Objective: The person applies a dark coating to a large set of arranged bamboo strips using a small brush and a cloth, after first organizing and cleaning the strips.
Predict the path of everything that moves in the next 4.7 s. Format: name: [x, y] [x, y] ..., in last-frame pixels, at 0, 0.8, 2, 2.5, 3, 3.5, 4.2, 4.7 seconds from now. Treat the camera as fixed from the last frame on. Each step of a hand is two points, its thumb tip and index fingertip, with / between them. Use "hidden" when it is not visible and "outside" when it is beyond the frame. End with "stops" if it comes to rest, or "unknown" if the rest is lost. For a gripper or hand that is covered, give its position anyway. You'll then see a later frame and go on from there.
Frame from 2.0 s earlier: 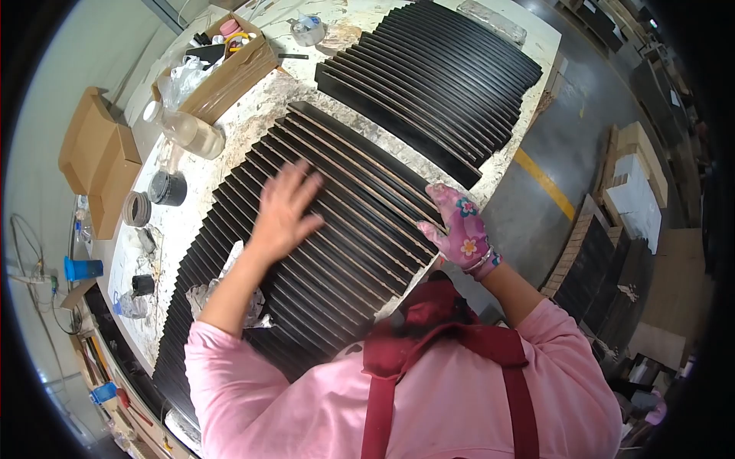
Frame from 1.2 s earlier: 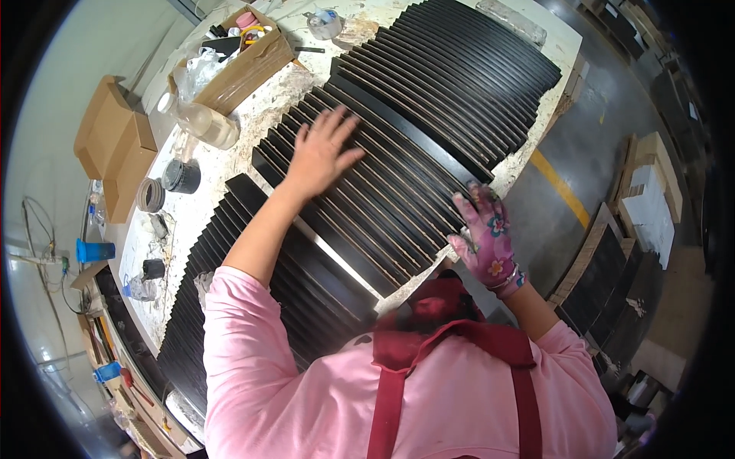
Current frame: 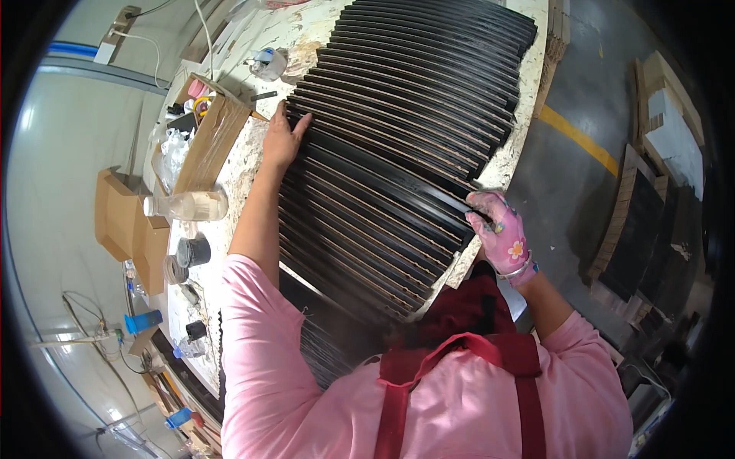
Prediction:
small metal hand tool: [481, 213] [488, 208] [488, 193] [482, 198] [484, 204] [474, 214] [479, 208] [487, 199]
left hand: [309, 116]/[282, 102] [293, 109]/[286, 117] [289, 108]/[283, 106] [284, 112]/[276, 108] [288, 111]/[280, 114] [273, 121]/[271, 122] [282, 113]/[273, 116] [316, 170]/[295, 144]
right hand: [474, 212]/[475, 199] [480, 211]/[478, 194] [479, 190]/[476, 187] [468, 197]/[473, 187] [471, 199]/[476, 193] [462, 214]/[468, 201] [464, 206]/[471, 199] [475, 198]/[482, 197]

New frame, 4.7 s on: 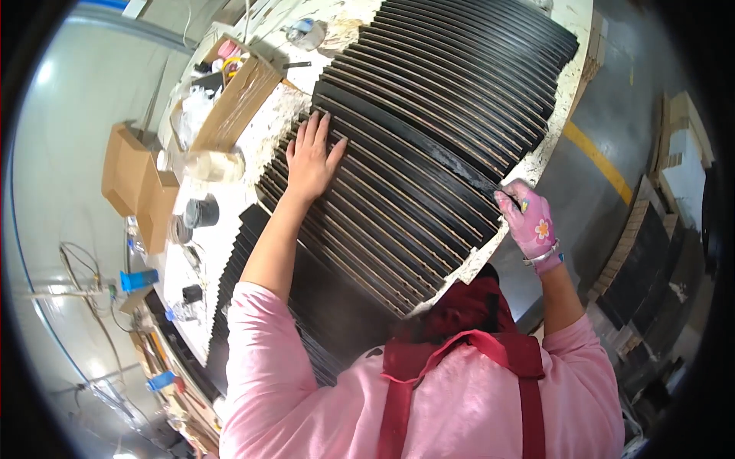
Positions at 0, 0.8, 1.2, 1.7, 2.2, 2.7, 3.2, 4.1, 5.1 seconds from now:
crumpled white cloth: hidden [236, 321] [245, 326] [265, 408] [440, 196] [433, 205] [436, 213] [512, 298] [515, 268]
small batch of black bamboo strips: [379, 201] [375, 208] [363, 209] [363, 209] [363, 209] [363, 209] [363, 209] [381, 194] [393, 173]
large batch of black bamboo strips: [316, 304] [316, 304] [316, 304] [316, 304] [302, 302] [308, 302] [314, 294] [326, 279] [324, 269]
small metal hand tool: [511, 199] hidden hidden hidden hidden hidden hidden hidden [508, 223]
left hand: [344, 144]/[326, 116] [285, 188]/[262, 167] [271, 292]/[260, 281] [290, 384]/[267, 352] [275, 350]/[257, 331] [282, 336]/[262, 315] [328, 286]/[315, 253] [358, 202]/[345, 166] [364, 194]/[357, 161]
right hand: [499, 196]/[506, 196] [464, 186]/[468, 146] [459, 188]/[464, 145] [297, 366]/[284, 339] [473, 160]/[469, 117] [458, 162]/[466, 123] [463, 156]/[469, 125] [521, 227]/[526, 205] [497, 221]/[500, 205]

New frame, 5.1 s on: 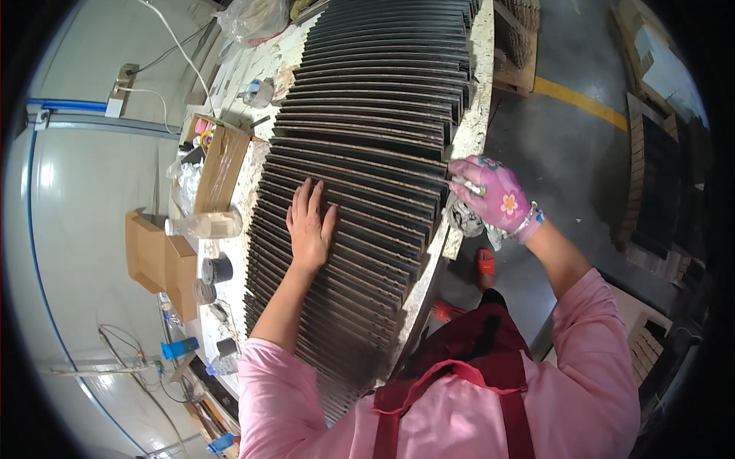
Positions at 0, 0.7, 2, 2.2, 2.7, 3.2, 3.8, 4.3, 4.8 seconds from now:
crumpled white cloth: [471, 218] [476, 215] [376, 326] [381, 322] [509, 326] [360, 436] outside [285, 393] [298, 395]
small batch of black bamboo strips: [356, 184] [359, 180] [325, 252] [325, 252] [325, 252] [325, 252] [325, 252] [325, 252] hidden
large batch of black bamboo strips: [333, 293] [331, 292] [321, 363] [316, 380] [307, 405] [304, 410] [303, 388] [302, 421] [304, 417]
small metal hand tool: [469, 185] [476, 173] hidden hidden hidden hidden [323, 448] hidden hidden
left hand: [334, 209]/[319, 183] [341, 209]/[324, 178] [300, 424]/[285, 422] [300, 411]/[282, 410] [281, 429]/[266, 431] [314, 440]/[300, 440] [313, 440]/[301, 439] [254, 429]/[245, 420] [257, 401]/[252, 392]
right hand: [455, 186]/[454, 171] [461, 175]/[457, 161] [331, 315]/[313, 302] [333, 311]/[316, 299] [460, 307]/[444, 285] [330, 425]/[317, 419] [322, 455]/[314, 440] [308, 407]/[287, 392] outside

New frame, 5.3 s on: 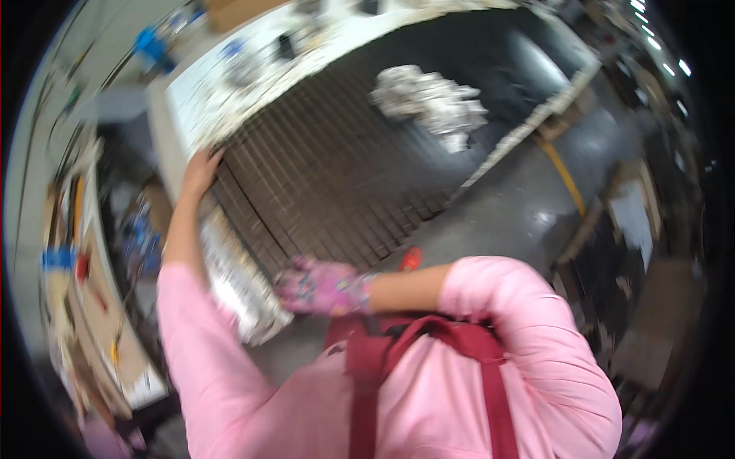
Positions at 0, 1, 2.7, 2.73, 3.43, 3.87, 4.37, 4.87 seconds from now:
crumpled white cloth: [430, 103] [430, 103] [430, 103] [430, 103] [430, 103] [430, 103] [421, 105] [445, 116]
large batch of black bamboo strips: [333, 166] [320, 186] [333, 183] [337, 180] [355, 171] [362, 169] [355, 183] [393, 134]
left hand: [221, 152]/[215, 150] [254, 127]/[242, 118] [318, 75]/[298, 65] [322, 78]/[302, 67] [345, 75]/[328, 58] [369, 60]/[352, 47] [384, 60]/[374, 42] [437, 88]/[427, 80]
right hand: [306, 310]/[284, 303] [345, 288]/[311, 271] [400, 256]/[375, 203] [403, 254]/[379, 202] [428, 231]/[411, 183] [446, 216]/[430, 173] [450, 133]/[443, 107] [477, 153]/[454, 112]

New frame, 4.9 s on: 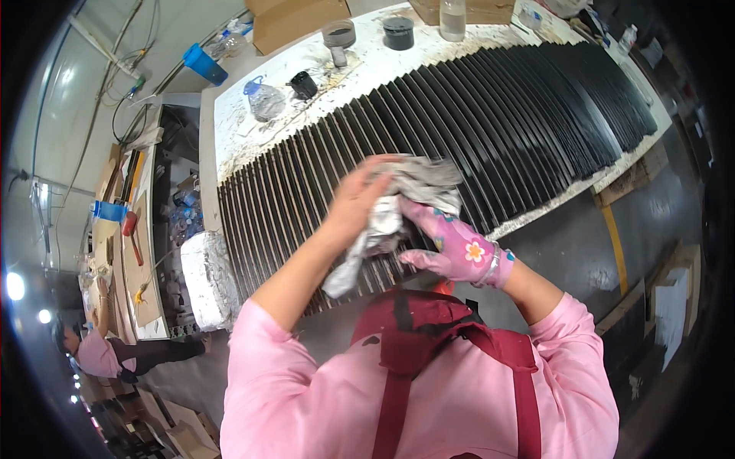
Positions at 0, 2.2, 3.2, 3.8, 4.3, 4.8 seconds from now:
crumpled white cloth: [402, 201] [314, 203] stops
cup of black coating: [399, 33] [399, 33] [401, 26] [372, 127] [398, 127] [492, 166]
right hand: [411, 254]/[411, 199] [423, 35]/[421, 18] [396, 30]/[387, 4] [396, 67]/[385, 42] [435, 94]/[430, 87] [521, 171]/[522, 165]

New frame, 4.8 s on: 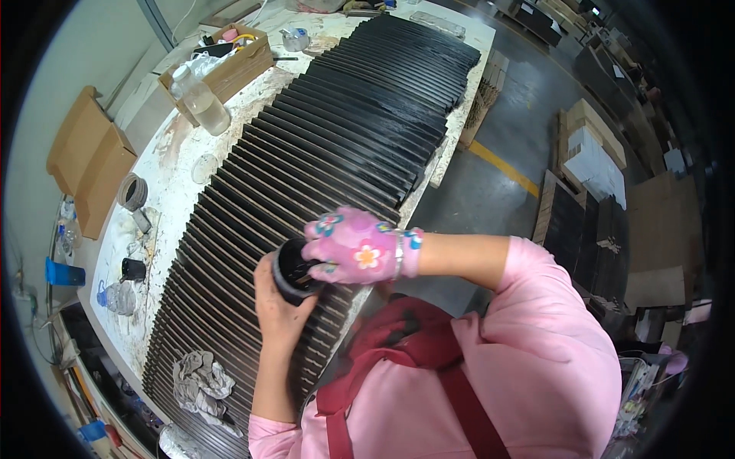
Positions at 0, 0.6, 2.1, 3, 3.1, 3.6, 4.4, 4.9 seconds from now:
cup of black coating: [297, 271] [409, 265] [440, 263] [503, 196] [508, 190] [495, 150] [429, 101] [424, 106]
flat wooden applicator stick: [305, 275] [421, 276] [472, 262] [526, 192] [525, 188] [526, 135] [457, 66] [446, 74]
left hand: [314, 289]/[275, 255] [417, 295]/[394, 245] [440, 297]/[423, 238] [507, 220]/[495, 171] [514, 213]/[505, 167] [508, 168]/[483, 131] [445, 120]/[413, 78] [439, 121]/[408, 85]
right hand: [316, 273]/[318, 260] [434, 280]/[429, 270] [490, 255]/[486, 255] [539, 192]/[532, 189] [540, 194]/[533, 190] [538, 131]/[529, 135] [470, 64]/[459, 58] [456, 73]/[447, 66]

